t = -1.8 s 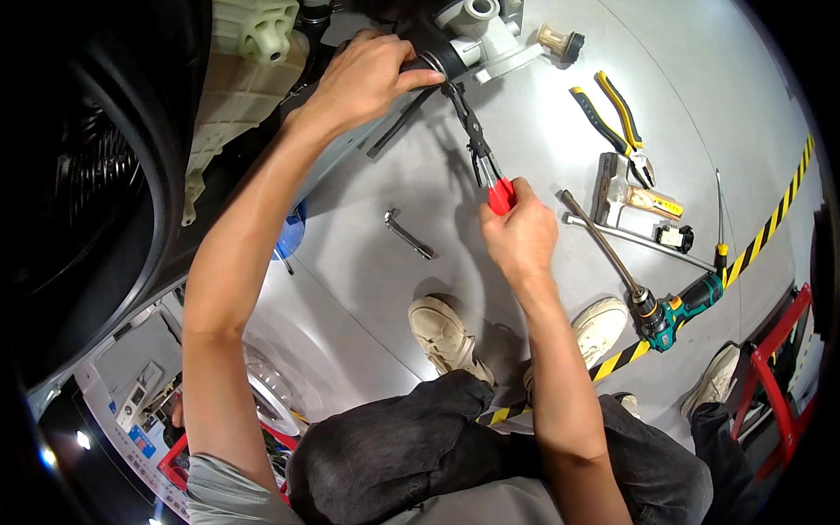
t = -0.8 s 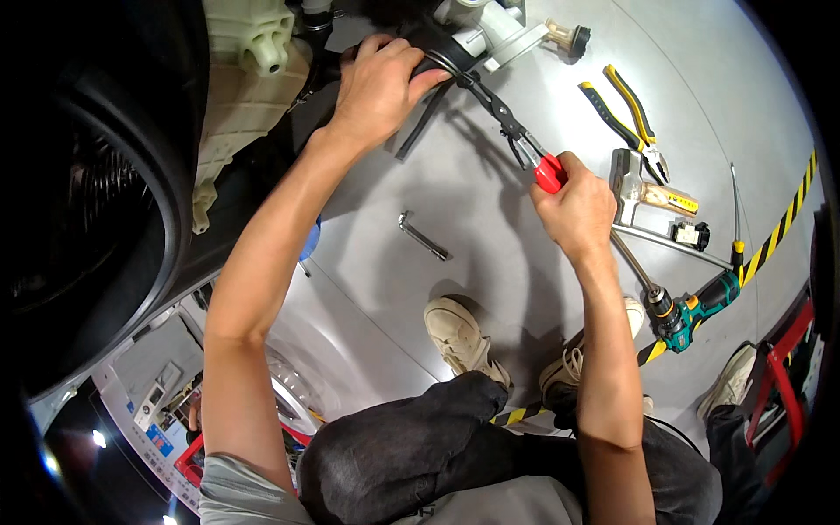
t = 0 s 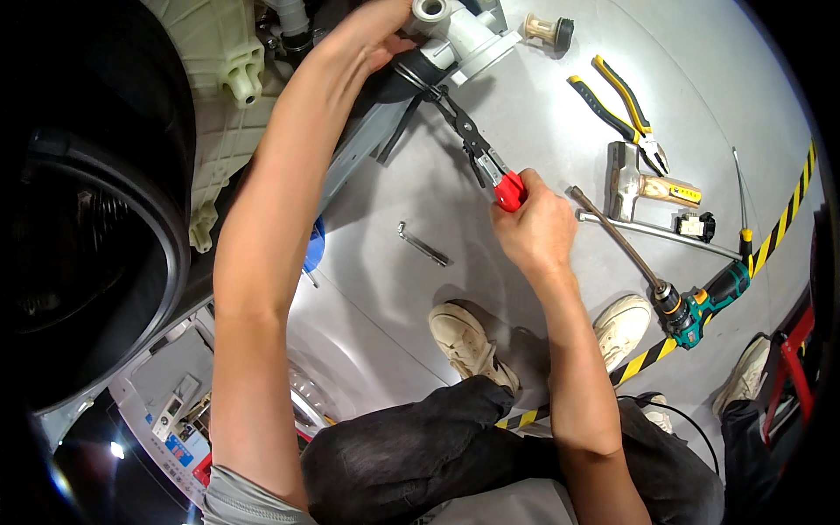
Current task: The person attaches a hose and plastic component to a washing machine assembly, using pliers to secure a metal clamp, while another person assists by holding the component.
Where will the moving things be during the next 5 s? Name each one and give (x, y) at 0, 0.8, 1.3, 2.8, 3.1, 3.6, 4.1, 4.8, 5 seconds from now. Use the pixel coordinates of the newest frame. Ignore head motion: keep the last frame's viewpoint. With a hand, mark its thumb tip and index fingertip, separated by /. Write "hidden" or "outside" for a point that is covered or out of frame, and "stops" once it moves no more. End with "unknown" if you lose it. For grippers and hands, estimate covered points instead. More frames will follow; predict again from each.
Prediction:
red-handled hose clamp pliers: (484, 157) (487, 139) (493, 140) (485, 138) (472, 156) (485, 136) (486, 116) stops
white plastic drain pump housing: (462, 35) (417, 36) (412, 37) (436, 40) (427, 37) (421, 35) (399, 23) stops
black rubber hose: (400, 79) (379, 94) (379, 99) (391, 89) (385, 85) (387, 81) (378, 78) stops
metal wire hose clamp: (416, 80) (388, 92) (385, 102) (390, 98) (386, 90) (388, 89) (381, 84) stops
left hand: outside outside/(403, 1) outside/(394, 11) outside/(415, 3) outside outside outside outside outside
right hand: (503, 203)/(518, 197) (516, 167)/(520, 151) (546, 178)/(554, 153) (524, 182)/(536, 142) (497, 205)/(517, 160) (516, 184)/(531, 128) (522, 157)/(515, 94) (516, 144)/(531, 109) (523, 144)/(536, 124)

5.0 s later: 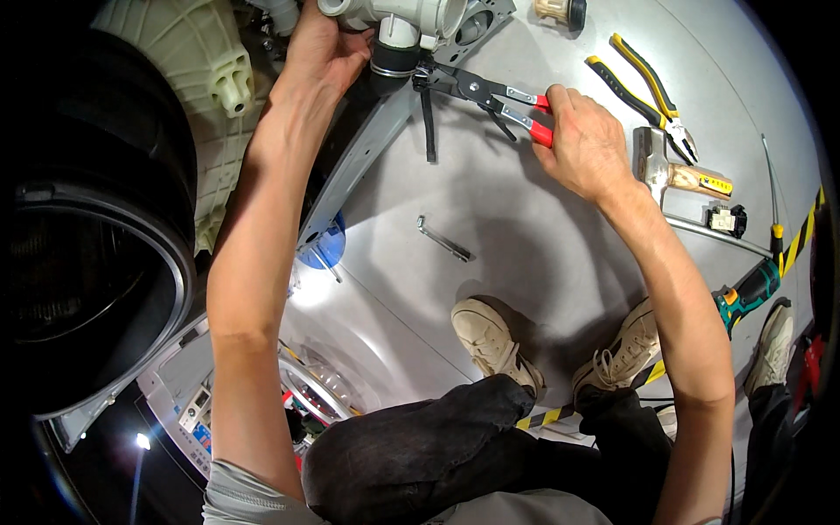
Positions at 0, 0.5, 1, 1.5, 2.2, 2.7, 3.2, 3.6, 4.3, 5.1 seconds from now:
red-handled hose clamp pliers: (503, 101) (508, 108) (513, 109) (513, 129) (490, 138) (502, 135) (489, 127) (491, 122) (494, 122) (501, 124)
white plastic drain pump housing: (407, 13) (414, 11) (431, 12) (469, 20) (465, 17) (465, 16) (447, 8) (444, 7) (447, 7) (463, 3)
black rubber hose: (390, 67) (391, 69) (400, 67) (414, 60) (413, 58) (411, 59) (396, 50) (398, 46) (403, 43) (406, 36)
metal wire hose clamp: (394, 72) (395, 75) (403, 74) (421, 67) (420, 69) (421, 67) (399, 61) (401, 55) (406, 55) (411, 43)
left hand: outside outside outside (385, 12)/(376, 39) (422, 31)/(394, 65) (406, 61)/(393, 48) (410, 64)/(383, 40) (408, 56)/(390, 45) (405, 51)/(380, 66) (413, 52)/(390, 50)
right hand: (544, 132)/(557, 110) (555, 136)/(562, 118) (557, 143)/(568, 126) (539, 163)/(554, 155) (521, 186)/(535, 184) (534, 181)/(547, 170) (525, 164)/(540, 158) (527, 159)/(538, 150) (526, 158)/(542, 153) (533, 167)/(547, 162)

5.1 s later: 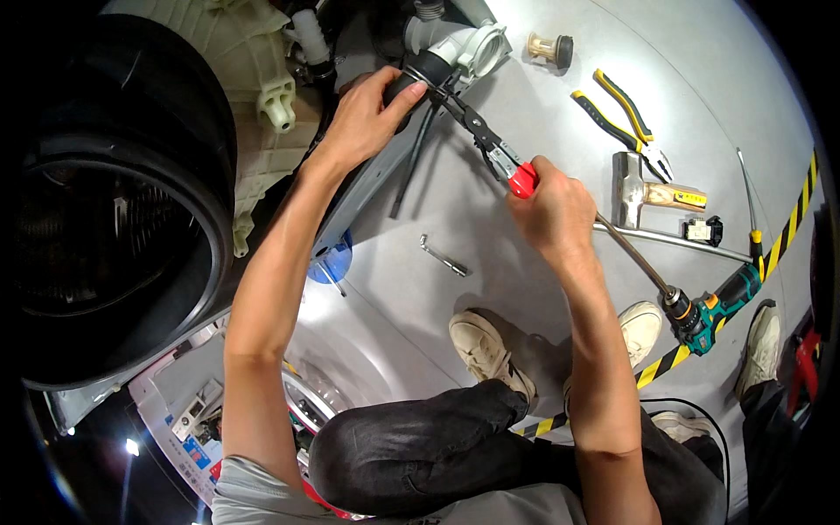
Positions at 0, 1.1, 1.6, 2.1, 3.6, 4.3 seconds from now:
red-handled hose clamp pliers: (496, 152) (516, 131) (521, 133) (525, 130) (512, 142) (527, 137)
black rubber hose: (419, 74) (418, 75) (420, 76) (408, 104) (418, 96) (417, 101)
metal wire hose clamp: (423, 80) (424, 80) (427, 80) (437, 87) stops
left hand: (424, 89)/(403, 85) (424, 93)/(404, 83) (418, 83)/(402, 83) (435, 75)/(405, 103) (434, 86)/(407, 107) (441, 82)/(417, 99)
right hand: (523, 189)/(535, 185) (548, 165)/(555, 153) (549, 169)/(559, 161) (558, 163)/(562, 152) (557, 182)/(557, 159) (553, 180)/(570, 163)

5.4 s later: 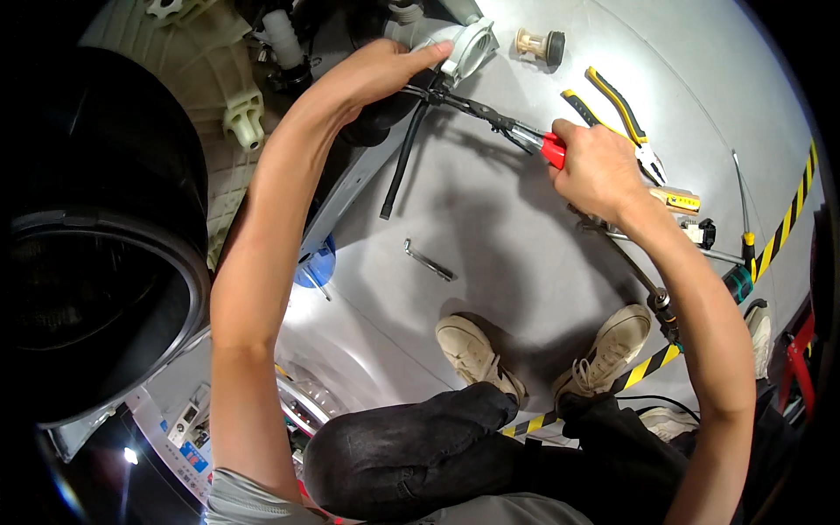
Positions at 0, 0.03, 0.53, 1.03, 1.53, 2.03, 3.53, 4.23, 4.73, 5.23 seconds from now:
red-handled hose clamp pliers: (518, 133) (519, 129) (512, 142) (516, 140) (522, 139) (504, 148) (507, 167) (539, 184) (533, 194) (508, 203)
white plastic drain pump housing: (459, 45) (458, 44) (454, 48) (456, 48) (456, 47) (450, 43) (411, 51) (419, 40) (440, 51) (435, 85)
black rubber hose: (386, 113) (385, 112) (390, 113) (398, 106) (393, 110) (403, 84) (392, 119) (380, 110) (381, 96) (371, 119)
metal wire hose clamp: (419, 92) (415, 90) (415, 96) (419, 94) (425, 93) (410, 85) (402, 116) (390, 98) (392, 88) (398, 95)
left hand: (449, 58)/(415, 74) (444, 56)/(414, 73) (433, 53)/(420, 78) (432, 51)/(414, 76) (421, 76)/(406, 81) (421, 103)/(392, 96) (344, 24)/(364, 24) (342, 6)/(380, 4) (380, 11)/(406, 24) (478, 205)/(465, 178)
right hand: (560, 161)/(567, 151) (562, 160)/(569, 151) (548, 172)/(556, 163) (556, 170)/(564, 163) (564, 173)/(574, 162) (548, 199)/(560, 193) (546, 196)/(554, 188) (525, 225)/(526, 224) (510, 244)/(505, 232) (481, 258)/(486, 249)

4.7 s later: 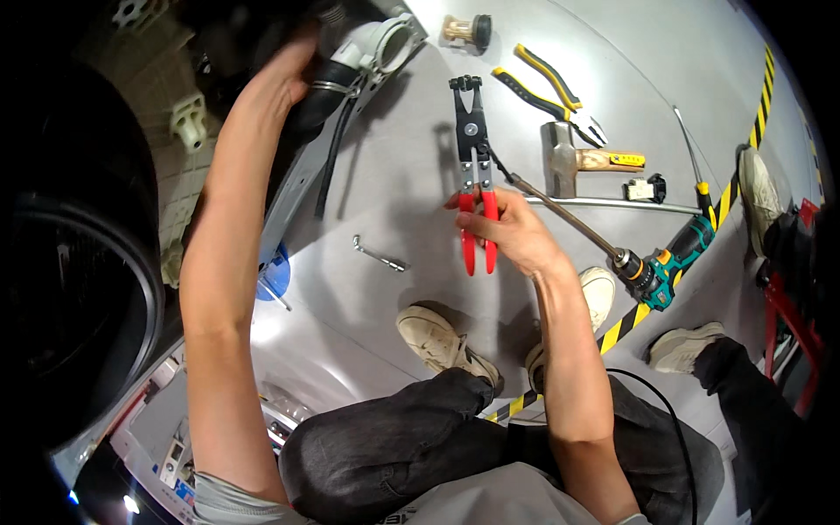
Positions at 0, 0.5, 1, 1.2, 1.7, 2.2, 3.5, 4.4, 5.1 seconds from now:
red-handled hose clamp pliers: (475, 168) (450, 177) (420, 185) (447, 205) (465, 228) (474, 247) (423, 203) (432, 192) (447, 139)
white plastic drain pump housing: (375, 45) (363, 65) (363, 65) (363, 65) (363, 65) (363, 65) (363, 65) (363, 65) (365, 52)
black rubber hose: (322, 94) (309, 109) (309, 109) (309, 109) (309, 109) (309, 109) (309, 109) (309, 109) (327, 84)
left hand: (319, 12)/(343, 23) (417, 179)/(404, 157) (442, 204)/(442, 202) (460, 239)/(460, 222) (466, 282)/(478, 244) (484, 316)/(477, 281) (373, 160)/(363, 136) (357, 160)/(366, 143) (348, 97)/(316, 64)
right hand: (457, 219)/(452, 209) (429, 234)/(434, 227) (462, 201)/(445, 180) (463, 219)/(427, 201) (488, 252)/(435, 219) (510, 274)/(454, 251) (458, 242)/(442, 194) (472, 232)/(458, 176) (470, 181)/(459, 157)

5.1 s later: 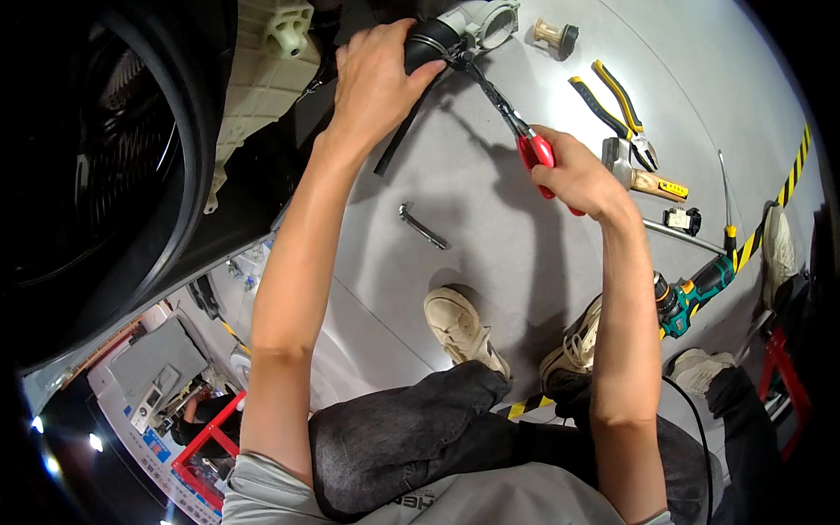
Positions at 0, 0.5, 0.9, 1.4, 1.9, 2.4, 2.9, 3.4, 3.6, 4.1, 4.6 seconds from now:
red-handled hose clamp pliers: (520, 127) (530, 120) (532, 116) (492, 162) (456, 148) (452, 146) (455, 139) (429, 133) (412, 134) (404, 132) (410, 140)
right hand: (535, 172)/(526, 147) (545, 161)/(541, 133) (545, 154)/(549, 142) (481, 204)/(480, 188) (439, 183)/(444, 166) (430, 185)/(452, 142) (439, 179)/(466, 128) (405, 176)/(451, 126) (386, 172)/(438, 125) (369, 161)/(414, 134) (383, 165)/(407, 150)

